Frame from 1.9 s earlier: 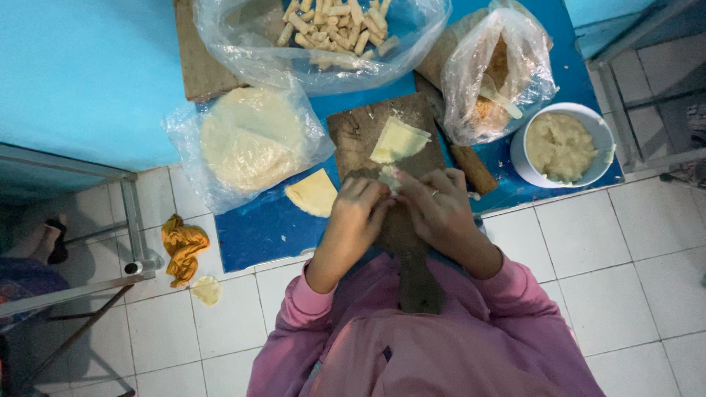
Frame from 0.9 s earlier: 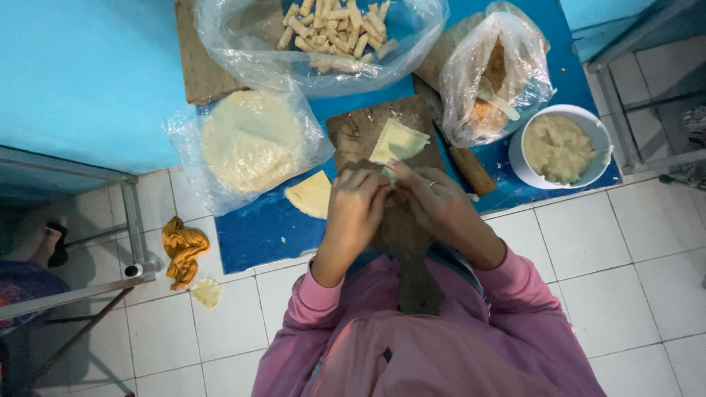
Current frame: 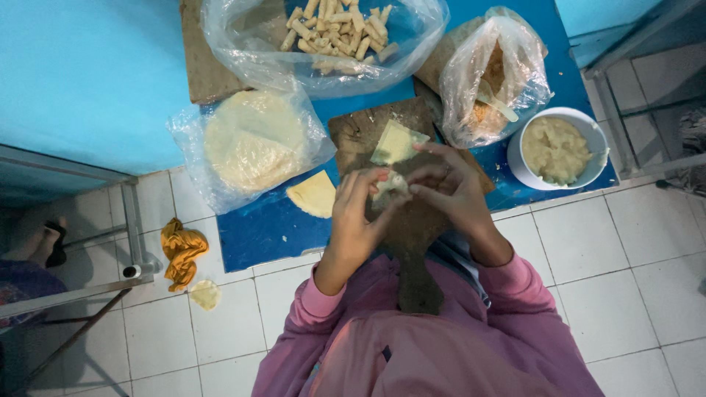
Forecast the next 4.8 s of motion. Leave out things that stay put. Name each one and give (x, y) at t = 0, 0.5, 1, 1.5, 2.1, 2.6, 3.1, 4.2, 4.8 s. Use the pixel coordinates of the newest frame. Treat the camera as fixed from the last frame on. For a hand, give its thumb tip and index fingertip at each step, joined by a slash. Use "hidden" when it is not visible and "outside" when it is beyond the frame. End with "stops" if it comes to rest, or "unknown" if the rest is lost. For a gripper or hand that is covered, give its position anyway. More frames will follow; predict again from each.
small rolled pastry wrapper: (395, 182) (389, 82) hidden hidden hidden hidden hidden hidden hidden
pale wedge-shaped pastry wrapper: (385, 197) (385, 197) (385, 197) (399, 191) (391, 205) (388, 206) (383, 204) stops
translucent plastic spoon: (498, 105) hidden hidden hidden (512, 96) (527, 113) (401, 189) (398, 197) (401, 191)
left hand: (400, 201)/(386, 172) (381, 200)/(368, 180) (383, 197)/(366, 190) (380, 190)/(374, 185) (371, 207)/(364, 189) (368, 209)/(360, 190) (363, 210)/(357, 193) stops
right hand: (415, 189)/(420, 145) (414, 90)/(416, 37) (506, 107)/(519, 89) (510, 91)/(527, 68) (528, 91)/(545, 66) (574, 113)/(599, 96) (436, 180)/(445, 160) (437, 192)/(447, 175) (443, 193)/(453, 181)

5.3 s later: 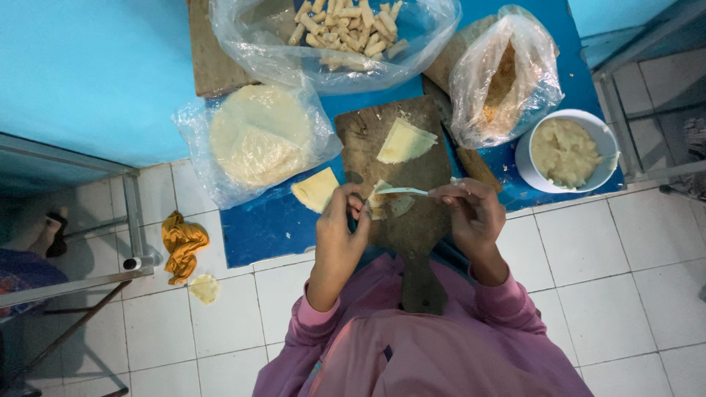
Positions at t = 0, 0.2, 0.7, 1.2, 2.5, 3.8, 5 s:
translucent plastic spoon: (406, 191) (406, 189) (406, 192) (443, 169) (506, 107) stops
left hand: (364, 207)/(357, 187) (364, 208)/(358, 188) (364, 207)/(358, 188) (368, 211)/(360, 192) (378, 215)/(379, 200) (374, 217)/(378, 202) (371, 213)/(377, 202)
right hand: (449, 193)/(460, 182) (450, 193)/(461, 182) (452, 194)/(459, 186) (490, 177)/(510, 159) (402, 207)/(417, 163) (396, 209)/(392, 166) (394, 203)/(389, 167)

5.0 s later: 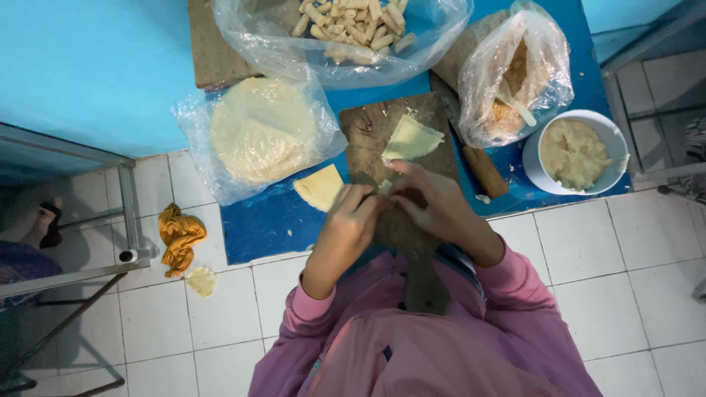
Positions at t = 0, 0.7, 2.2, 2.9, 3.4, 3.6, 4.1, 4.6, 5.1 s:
pale wedge-shaped pastry wrapper: (385, 190) (387, 187) (381, 185) (380, 179) (400, 196) (406, 187) hidden hidden hidden
left hand: (374, 212)/(380, 200) (381, 201)/(382, 194) (380, 193)/(380, 186) (372, 174)/(359, 145) (409, 204)/(393, 166) (405, 196)/(391, 158) (403, 146)/(386, 126) (403, 142)/(388, 127) (403, 135)/(398, 120)
right hand: (397, 201)/(393, 165) (394, 197)/(390, 151) (392, 194)/(380, 172) (385, 185)/(378, 144) (415, 202)/(413, 140) (416, 194)/(411, 129) (451, 23)/outside (495, 103)/(504, 70) (515, 62)/(515, 18)

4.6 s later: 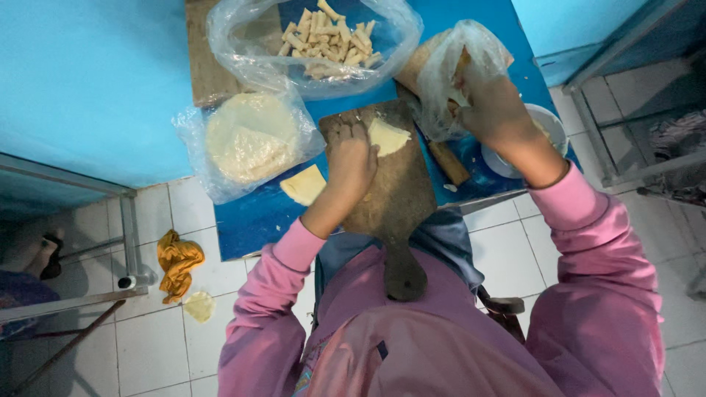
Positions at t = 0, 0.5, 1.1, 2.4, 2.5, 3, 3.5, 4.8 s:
pale wedge-shaped pastry wrapper: (387, 137) (389, 137) (383, 186) (373, 185) stops
translucent plastic spoon: hidden hidden (467, 82) (415, 174) (399, 180) (392, 189) (493, 102) (471, 101)
left hand: (379, 146)/(365, 133) (378, 139)/(373, 126) (372, 189)/(367, 174) (357, 193)/(350, 183) (356, 192)/(349, 183) (356, 191)/(346, 177) (356, 193)/(347, 178) (371, 212)/(371, 204)
right hand: (455, 106)/(458, 77) (465, 69)/(458, 32) (480, 84)/(480, 46) (454, 166)/(464, 143) (429, 169)/(437, 148) (419, 199)/(425, 182) (499, 120)/(529, 101) (392, 206)/(415, 175)

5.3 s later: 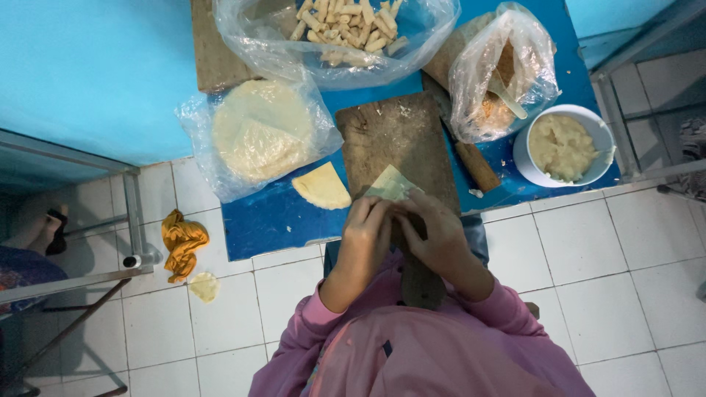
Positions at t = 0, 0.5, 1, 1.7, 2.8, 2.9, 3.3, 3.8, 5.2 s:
pale wedge-shaped pastry wrapper: (392, 186) (390, 187) (391, 181) (391, 181) (386, 174) (386, 174) (394, 170) (401, 135) hidden
left hand: (386, 216)/(390, 204) (392, 226)/(391, 208) (383, 205)/(387, 196) (382, 207)/(390, 194) (383, 180)/(382, 172) (383, 180)/(381, 174) (384, 187)/(378, 166) (392, 196)/(376, 168) (382, 198)/(376, 183)
right hand: (402, 217)/(411, 192) (402, 211)/(400, 190) (404, 202)/(406, 170) (404, 200)/(403, 170) (395, 185)/(389, 161) (396, 189)/(389, 160) (407, 173)/(422, 127) (411, 142)/(407, 114) (519, 100)/(539, 64)

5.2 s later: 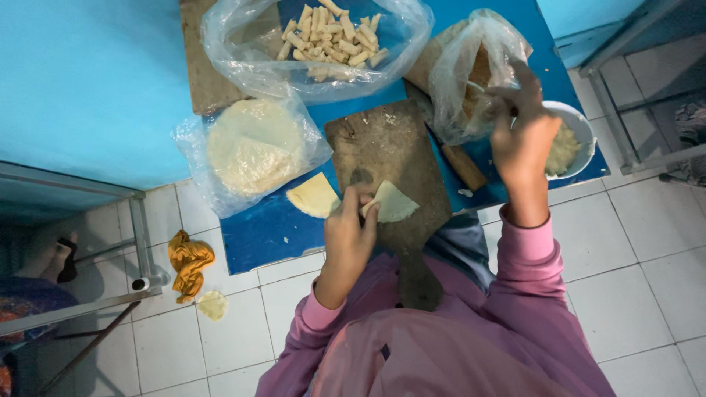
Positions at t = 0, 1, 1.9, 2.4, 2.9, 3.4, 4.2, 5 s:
translucent plastic spoon: (483, 90) (412, 195) (401, 201) (486, 143) (482, 108) stops
left hand: (376, 203)/(369, 189) (372, 209)/(365, 192) (372, 208)/(366, 189) (374, 212)/(362, 192) (378, 214)/(377, 200) (382, 219)/(383, 204) (388, 214)/(386, 202) (385, 221)/(388, 208)
right hand: (501, 100)/(515, 64) (444, 190)/(449, 167) (447, 203)/(455, 188) (523, 154)/(545, 144) (418, 207)/(429, 162) (414, 207)/(428, 163) (401, 217)/(407, 202) (408, 216)/(400, 186)

